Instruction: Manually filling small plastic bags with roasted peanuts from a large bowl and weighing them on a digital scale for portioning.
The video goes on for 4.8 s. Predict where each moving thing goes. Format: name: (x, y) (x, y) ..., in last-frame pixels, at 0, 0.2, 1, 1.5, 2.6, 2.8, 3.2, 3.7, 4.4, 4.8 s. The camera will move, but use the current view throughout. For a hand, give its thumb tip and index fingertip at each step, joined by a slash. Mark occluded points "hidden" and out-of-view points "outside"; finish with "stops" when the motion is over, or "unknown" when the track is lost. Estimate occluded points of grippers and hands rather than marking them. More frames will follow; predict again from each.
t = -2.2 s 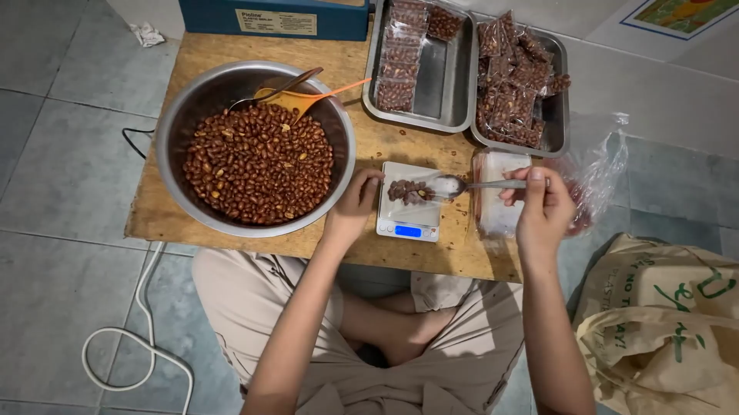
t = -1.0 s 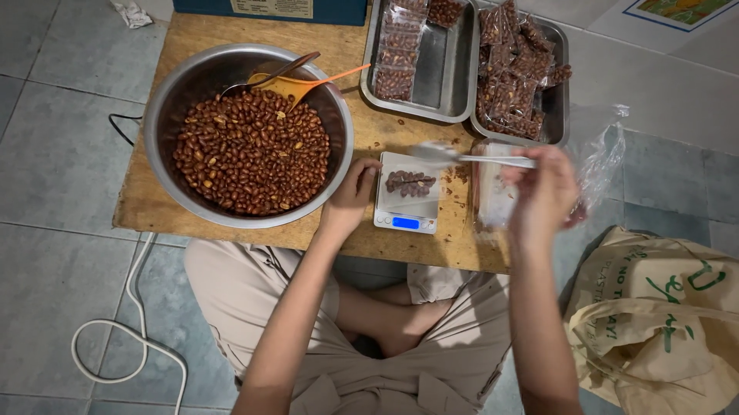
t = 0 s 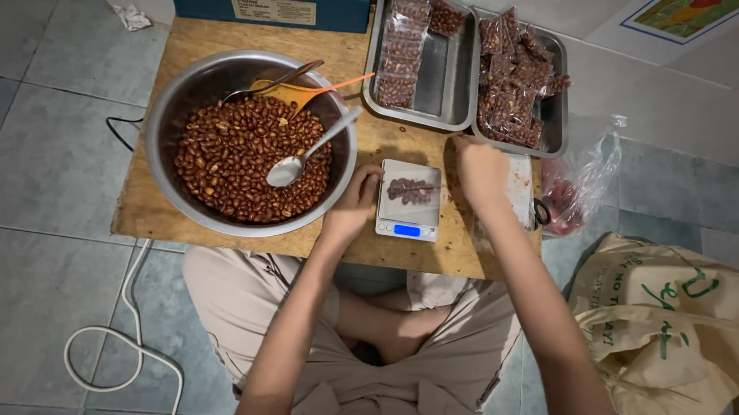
small clear bag of peanuts: (411, 190) (411, 190) (411, 190) (411, 190) (432, 179) (423, 183) (418, 189) (422, 182) (416, 188) (420, 190)
left hand: (377, 177)/(382, 175) (373, 177)/(381, 174) (373, 179)/(380, 177) (376, 178)/(382, 176) (380, 187)/(381, 180) (387, 188)/(384, 174) (420, 181)/(422, 174) (422, 168)/(428, 174) (428, 194)/(426, 170) (427, 187)/(430, 168)
right hand: (464, 151)/(455, 143) (467, 156)/(461, 150) (471, 160)/(468, 157) (411, 139)/(403, 133) (445, 171)/(444, 171) (441, 175)/(442, 179) (435, 171)/(433, 166) (442, 172)/(442, 170) (440, 179)/(440, 176) (445, 183)/(446, 181)

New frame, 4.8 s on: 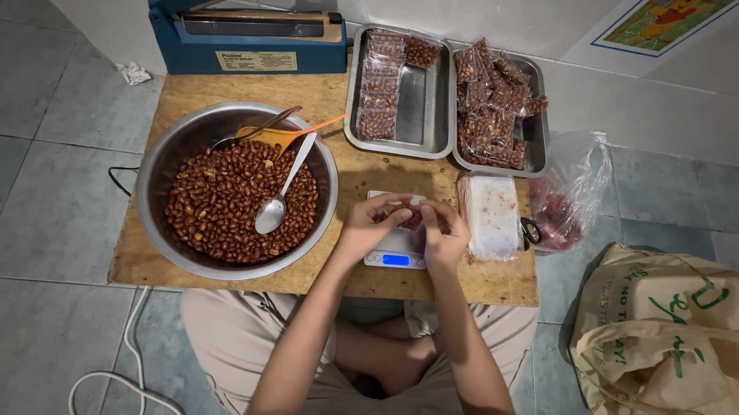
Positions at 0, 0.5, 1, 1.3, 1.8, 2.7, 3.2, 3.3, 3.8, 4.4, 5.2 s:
left hand: (408, 213)/(410, 194) (410, 213)/(408, 209) (411, 217)/(412, 207) (402, 208)/(404, 204) (402, 208)/(404, 201) (407, 212)/(399, 190) (408, 214)/(405, 204) (408, 214)/(404, 206) (402, 205)/(403, 206) (415, 227)/(408, 209) (409, 217)/(402, 199)
right hand: (428, 207)/(429, 204) (420, 208)/(422, 207) (429, 206)/(428, 202) (425, 205)/(419, 206) (424, 207)/(421, 205) (417, 208)/(435, 192) (414, 213)/(421, 205) (414, 213)/(421, 205) (412, 210)/(416, 204) (424, 206)/(431, 200) (410, 214)/(415, 215)

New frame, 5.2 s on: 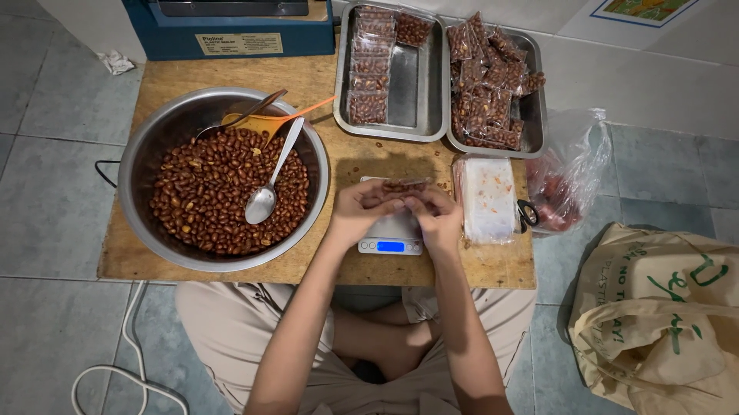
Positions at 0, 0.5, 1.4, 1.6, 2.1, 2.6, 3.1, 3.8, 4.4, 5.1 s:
small clear bag of peanuts: (401, 189) (417, 181) (391, 186) (390, 187) (389, 187) (401, 189) (450, 56) (424, 14) (433, 28) (433, 28)
left hand: (404, 204)/(398, 185) (399, 200)/(397, 161) (400, 193)/(395, 176) (396, 191)/(390, 179) (406, 202)/(395, 178) (408, 202)/(397, 182) (400, 173)/(394, 160) (402, 167)/(400, 158) (406, 169)/(401, 172) (399, 174)/(403, 171)
right hand: (406, 200)/(412, 201) (425, 189)/(423, 196) (409, 187)/(413, 178) (402, 193)/(409, 177) (399, 191)/(410, 167) (405, 192)/(412, 176) (452, 68)/(461, 55) (431, 26)/(441, 8) (483, 90)/(495, 74) (503, 235)/(517, 209)

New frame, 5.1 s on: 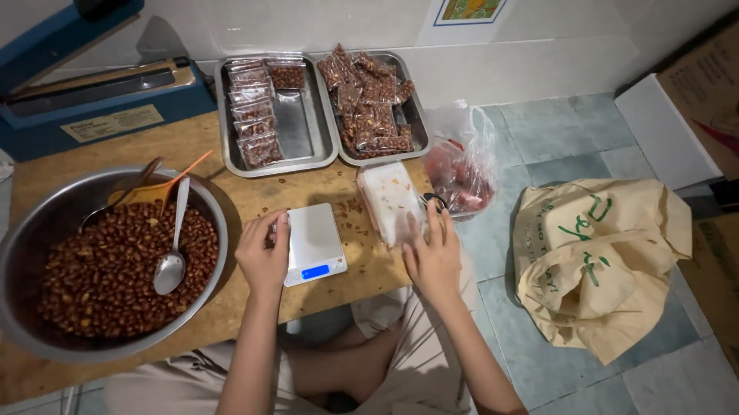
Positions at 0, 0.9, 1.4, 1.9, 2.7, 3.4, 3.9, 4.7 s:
small clear plastic bag: hidden (412, 235) (401, 245) (305, 249) (296, 236) (294, 233) (290, 236) (307, 238)
small clear plastic bag: hidden hidden hidden (338, 251) (447, 268) (415, 248) (398, 236) hidden
left hand: (284, 216)/(286, 212) (282, 216)/(284, 213) (311, 232)/(305, 222) (298, 229)/(304, 228) (283, 221)/(286, 217) (285, 222)/(288, 218) (290, 224)/(290, 218) (302, 240)/(294, 221)
right hand: (405, 241)/(406, 215) (420, 243)/(422, 244) (432, 227)/(427, 238) (344, 239)/(343, 241) (464, 278)/(469, 275) (421, 260)/(439, 249) (405, 239)/(415, 244) (319, 227)/(319, 230)

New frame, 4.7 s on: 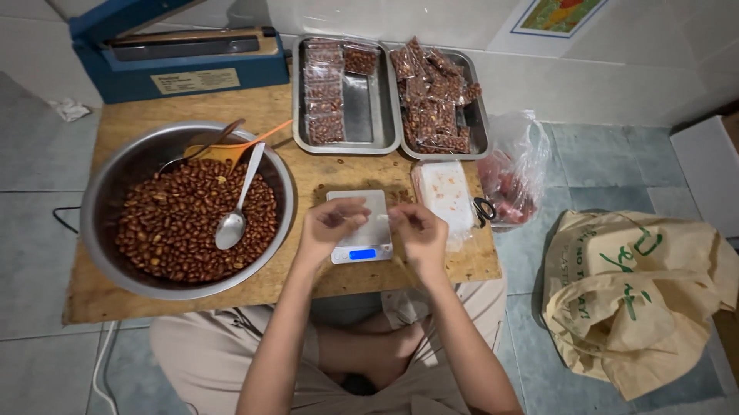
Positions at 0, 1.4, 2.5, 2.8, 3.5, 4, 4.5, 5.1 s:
silver metal spoon: (241, 201) (241, 201) (241, 201) (241, 201) (241, 201) (241, 201) (249, 198) (276, 167)
small clear plastic bag: (374, 219) (376, 216) (353, 217) (349, 218) (359, 252) (290, 276) (156, 278) (158, 262)
left hand: (369, 220)/(364, 201) (366, 216)/(362, 221) (335, 214)/(343, 166) (353, 211)/(344, 172) (378, 251)/(366, 220) (283, 280)/(287, 274) (155, 287)/(137, 287) (155, 274)/(139, 268)
right hand: (387, 211)/(387, 214) (392, 215)/(399, 214) (359, 232)/(354, 225) (360, 242)/(362, 222) (384, 242)/(373, 232) (358, 229)/(352, 233) (244, 175)/(252, 175) (263, 160)/(260, 159)

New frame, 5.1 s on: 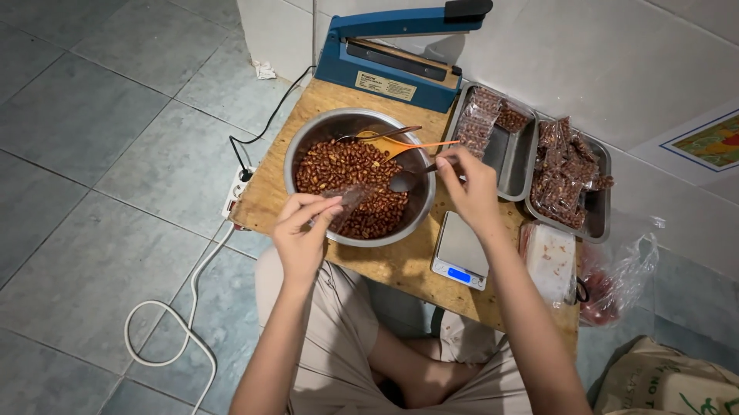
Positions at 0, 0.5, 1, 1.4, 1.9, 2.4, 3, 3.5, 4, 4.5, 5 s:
silver metal spoon: (425, 172) (405, 196) (415, 201) (456, 174) (414, 177) (429, 177) (406, 204) (438, 186) (411, 183) (453, 181) (580, 226)
small clear plastic bag: (349, 199) (358, 198) (359, 190) (364, 191) (361, 189) (359, 181) (359, 182) (360, 188) (362, 194) (367, 187) (486, 255)
left hand: (342, 207)/(337, 198) (353, 206)/(349, 196) (355, 196)/(352, 184) (360, 196)/(357, 185) (360, 194)/(357, 182) (354, 190)/(349, 180) (353, 189)/(350, 179) (356, 194)/(352, 184) (358, 201)/(356, 189) (360, 197)/(357, 185) (483, 258)/(486, 255)
right hand: (439, 160)/(436, 159) (432, 178)/(425, 180) (455, 181)/(445, 181) (507, 156)/(495, 155) (444, 176)/(434, 175) (441, 175)/(433, 174) (438, 187)/(426, 188) (486, 176)/(474, 175) (445, 166)/(432, 166) (507, 198)/(491, 190) (645, 255)/(631, 244)

